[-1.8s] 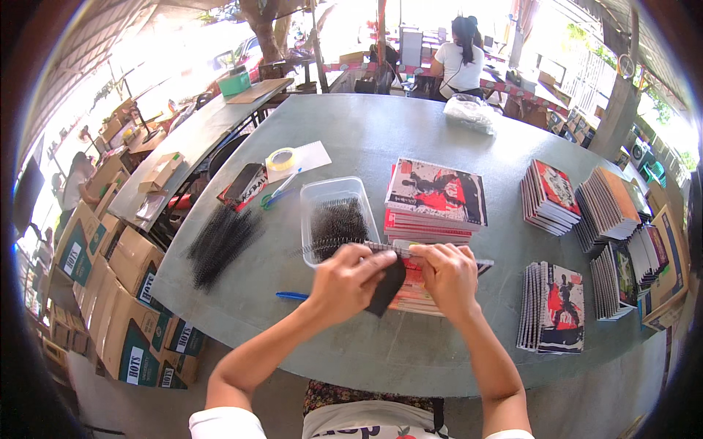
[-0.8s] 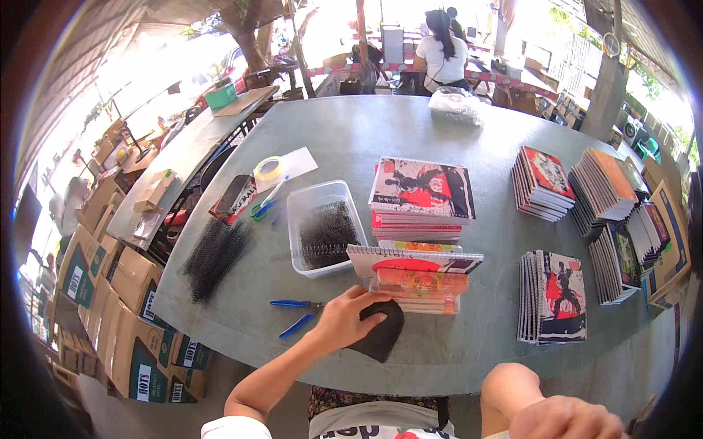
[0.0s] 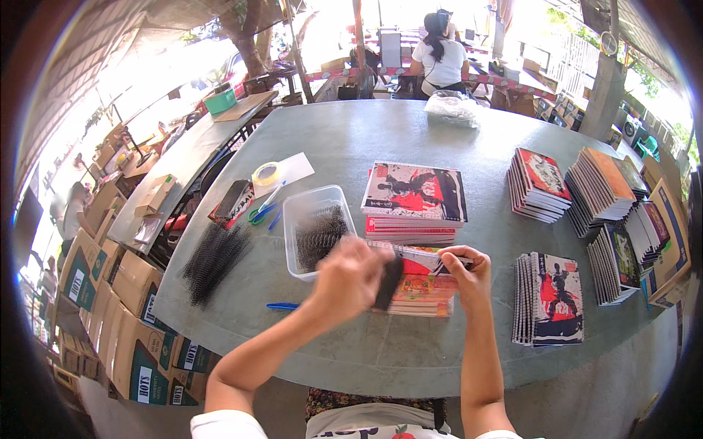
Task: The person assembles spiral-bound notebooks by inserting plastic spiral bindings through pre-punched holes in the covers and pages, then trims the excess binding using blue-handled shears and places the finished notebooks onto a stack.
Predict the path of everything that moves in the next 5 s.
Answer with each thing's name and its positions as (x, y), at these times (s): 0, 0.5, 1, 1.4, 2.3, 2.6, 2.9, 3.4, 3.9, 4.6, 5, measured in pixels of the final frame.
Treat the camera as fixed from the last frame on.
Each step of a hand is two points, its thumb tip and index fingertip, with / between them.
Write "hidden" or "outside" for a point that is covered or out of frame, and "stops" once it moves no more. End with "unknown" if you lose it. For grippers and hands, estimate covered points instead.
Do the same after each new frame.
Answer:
black rubber pad: (388, 280) (397, 262) (408, 249) (430, 303) (421, 357) stops
blue-handled shears: (283, 306) (283, 306) (283, 306) (283, 306) (283, 306) (283, 306) (283, 306) (299, 318) (330, 286) (320, 259) (311, 271)
red and black samurai notebook: (421, 262) (423, 261) (431, 264) (398, 255) (399, 268) (394, 267) (397, 265) (396, 261) (391, 270) (378, 265) (376, 259)
black spiral coil: (384, 248) (391, 247) (398, 245) (403, 244) (397, 255) (389, 256) (395, 251) (398, 241) (405, 243) (355, 239) (350, 233)
left hand: (373, 270)/(381, 256) (379, 246)/(382, 226) (405, 254)/(413, 239) (427, 275)/(437, 263) (432, 264)/(435, 256) (444, 268)/(449, 255) (459, 270)/(460, 256) (295, 333)/(302, 309) (336, 289)/(342, 281) (332, 271)/(321, 277) (318, 260)/(338, 270)
right hand: (441, 257)/(437, 257) (440, 260)/(436, 258) (440, 260)/(437, 256) (459, 253)/(438, 252) (441, 272)/(440, 259) (443, 271)/(440, 266) (448, 272)/(443, 263) (446, 247)/(454, 230) (347, 251)/(355, 242) (339, 249)/(346, 242) (339, 237)/(348, 233)

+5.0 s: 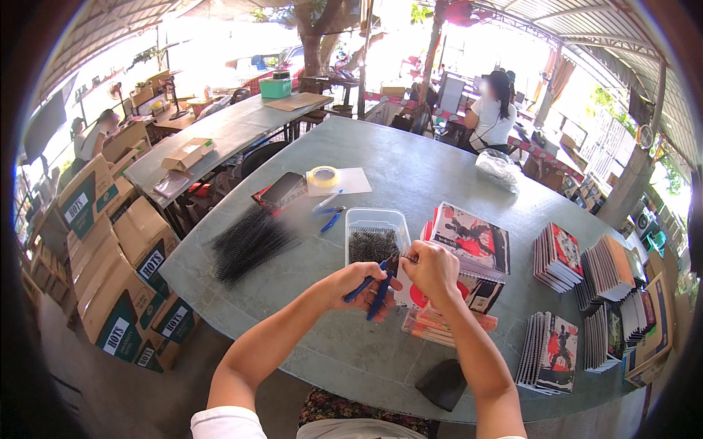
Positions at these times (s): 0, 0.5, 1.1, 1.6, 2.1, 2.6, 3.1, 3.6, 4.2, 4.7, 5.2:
blue-handled shears: (376, 284) (378, 294) (360, 309) (354, 319) (327, 313) (325, 303) (312, 304) (298, 310) (308, 306) stops
red and black samurai notebook: (448, 288) (448, 296) (600, 289) (555, 359) (557, 357) (552, 355) (565, 346) stops
bunch of unbound notebooks: hidden hidden hidden hidden hidden hidden (469, 237) (458, 232) (468, 231) (456, 243) (488, 256)
black spiral coil: (409, 259) (408, 265) (613, 263) (534, 353) (538, 355) (532, 351) hidden hidden hidden hidden hidden
left hand: (383, 276)/(396, 290) (383, 287)/(393, 294) (364, 310)/(360, 305) (349, 325)/(350, 309) (325, 319)/(321, 300) (327, 306)/(315, 285) (311, 316)/(305, 300) (287, 316)/(283, 306) (168, 71)/(169, 72) (341, 394)/(349, 367) (457, 274)/(461, 247)
right hand: (404, 260)/(413, 258) (402, 267)/(413, 266) (603, 286)/(609, 283) (572, 368)/(577, 360) (567, 341)/(574, 333) (566, 387)/(562, 381) (539, 301)/(556, 284) (424, 252)/(418, 236) (447, 249)/(434, 231) (451, 240)/(443, 224) (500, 281)/(507, 247)

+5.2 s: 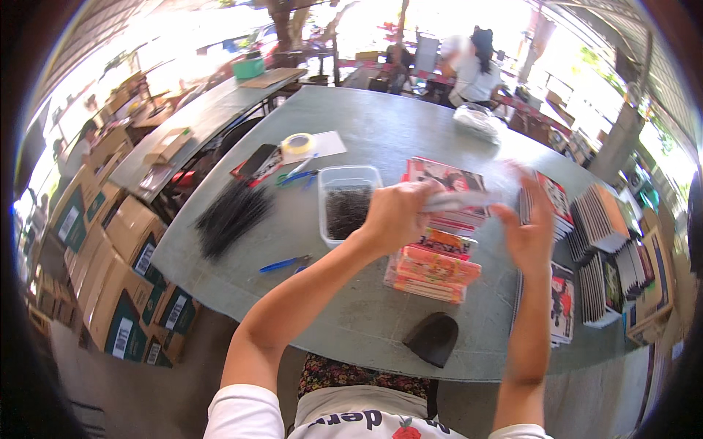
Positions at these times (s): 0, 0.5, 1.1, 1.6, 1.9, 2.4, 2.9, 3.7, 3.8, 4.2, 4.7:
black rubber pad: (432, 339) (432, 339) (432, 339) (432, 339) (432, 339) (432, 339) (432, 339) (432, 339) (429, 342) (381, 251) (373, 218)
red and black samurai notebook: (453, 203) (439, 240) (434, 249) (440, 244) (442, 253) (444, 244) (446, 247) (450, 240) (449, 242) (436, 244) (433, 247)
bunch of unbound notebooks: (453, 199) (441, 215) (436, 238) (448, 232) (446, 224) stops
black spiral coil: hidden hidden hidden (211, 214) (220, 259) (366, 242) (362, 276) (373, 251) (345, 235) (358, 223) (365, 219)
left hand: (428, 223)/(429, 194) (387, 216)/(375, 191) (220, 259)/(214, 255) (206, 232)/(207, 230) (194, 211)/(195, 201) (381, 242)/(381, 232) (370, 222)/(378, 245) (403, 284)/(397, 270) (415, 325)/(411, 305) (394, 268)/(390, 243) (364, 221)/(361, 203)
right hand: (472, 226)/(473, 188) (481, 243)/(484, 229) (485, 239)/(480, 227) (409, 237)/(412, 209) (410, 266)/(399, 250) (385, 232)/(407, 236) (387, 241)/(389, 234) (395, 226)/(395, 216) (395, 225)/(395, 219) (439, 246)/(436, 236) (430, 247)/(424, 237)

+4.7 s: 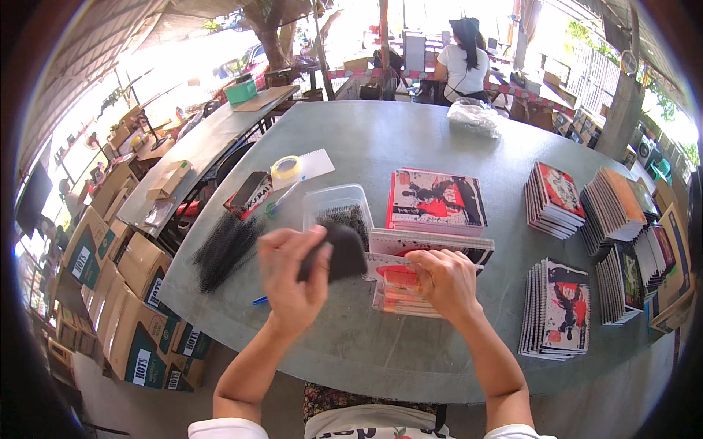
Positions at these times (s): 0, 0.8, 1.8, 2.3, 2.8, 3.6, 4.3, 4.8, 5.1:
black rubber pad: (338, 255) (368, 276) (404, 283) (413, 282) (439, 276) (429, 340) stops
red and black samurai notebook: (422, 270) (428, 273) (433, 268) (439, 267) (456, 270) (414, 271) (419, 269) (414, 273) (409, 272)
black spiral coil: (335, 252) (359, 257) (374, 252) (360, 247) (378, 252) (404, 260) (418, 257) stops
left hand: (337, 254)/(328, 237) (369, 283)/(374, 272) (393, 262)/(397, 248) (403, 261)/(410, 247) (428, 248)/(434, 235) (454, 281)/(461, 262) (482, 274)/(482, 267) (479, 275)/(486, 263) (320, 305)/(315, 273)
right hand: (419, 269)/(411, 259) (424, 267)/(422, 260) (461, 267)/(456, 263) (456, 262)/(451, 256) (476, 260)/(454, 258) (456, 275)/(457, 263) (459, 278)/(460, 273) (464, 276)/(462, 271) (454, 272)/(458, 253)

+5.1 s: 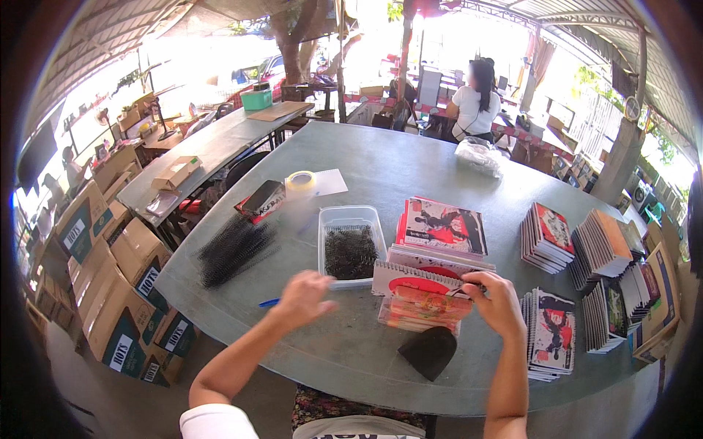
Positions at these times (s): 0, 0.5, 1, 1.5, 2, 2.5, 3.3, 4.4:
blue-handled shears: (269, 303) (348, 298) (365, 281) (362, 285) (338, 302) (334, 312) (314, 310) (314, 310)
red and black samurai notebook: (424, 285) (436, 283) (435, 282) (436, 284) (439, 293) (588, 303) (557, 332) (557, 332)
black spiral coil: (424, 273) (433, 266) (432, 263) (436, 264) hidden hidden (538, 327) (538, 327)
left hand: (331, 311)/(329, 282) (353, 313)/(354, 309) (372, 290)/(375, 288) (369, 273)/(380, 287) (344, 311)/(337, 294) (325, 319)/(316, 300) (212, 278)/(211, 273) (365, 294)/(368, 263)
right hand: (462, 290)/(466, 274) (393, 263)/(392, 253) (384, 268)/(372, 257) (383, 259)/(384, 250) (391, 301)/(378, 280) (566, 315)/(574, 304) unknown

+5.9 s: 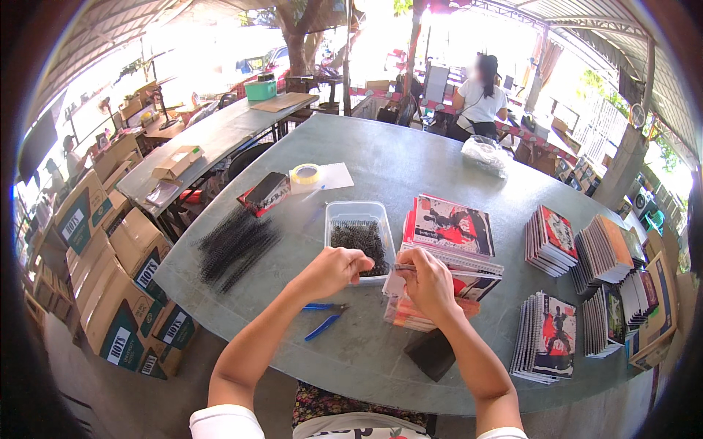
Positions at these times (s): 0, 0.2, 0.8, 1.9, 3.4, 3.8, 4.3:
black rubber pad: (432, 353) (432, 353) (392, 286) (400, 266) (448, 289) (456, 293) (470, 302)
red and black samurai notebook: (450, 284) (460, 282) (440, 282) (444, 283) (459, 285) (434, 282) (428, 278)
black spiral coil: (376, 267) (390, 261) (370, 264) (386, 261) (428, 261) (427, 264) (437, 265)
left hand: (373, 264)/(368, 256) (399, 302)/(398, 291) (378, 284)/(380, 268) (385, 260)/(392, 242) (439, 265)/(446, 250) (447, 281)/(454, 267) (463, 289)/(469, 277)
right hand: (395, 271)/(401, 261) (399, 265)/(403, 256) (429, 280)/(429, 272) (431, 290)/(425, 269) (469, 284)/(466, 278) (471, 284)/(467, 280) (487, 281)/(464, 283)

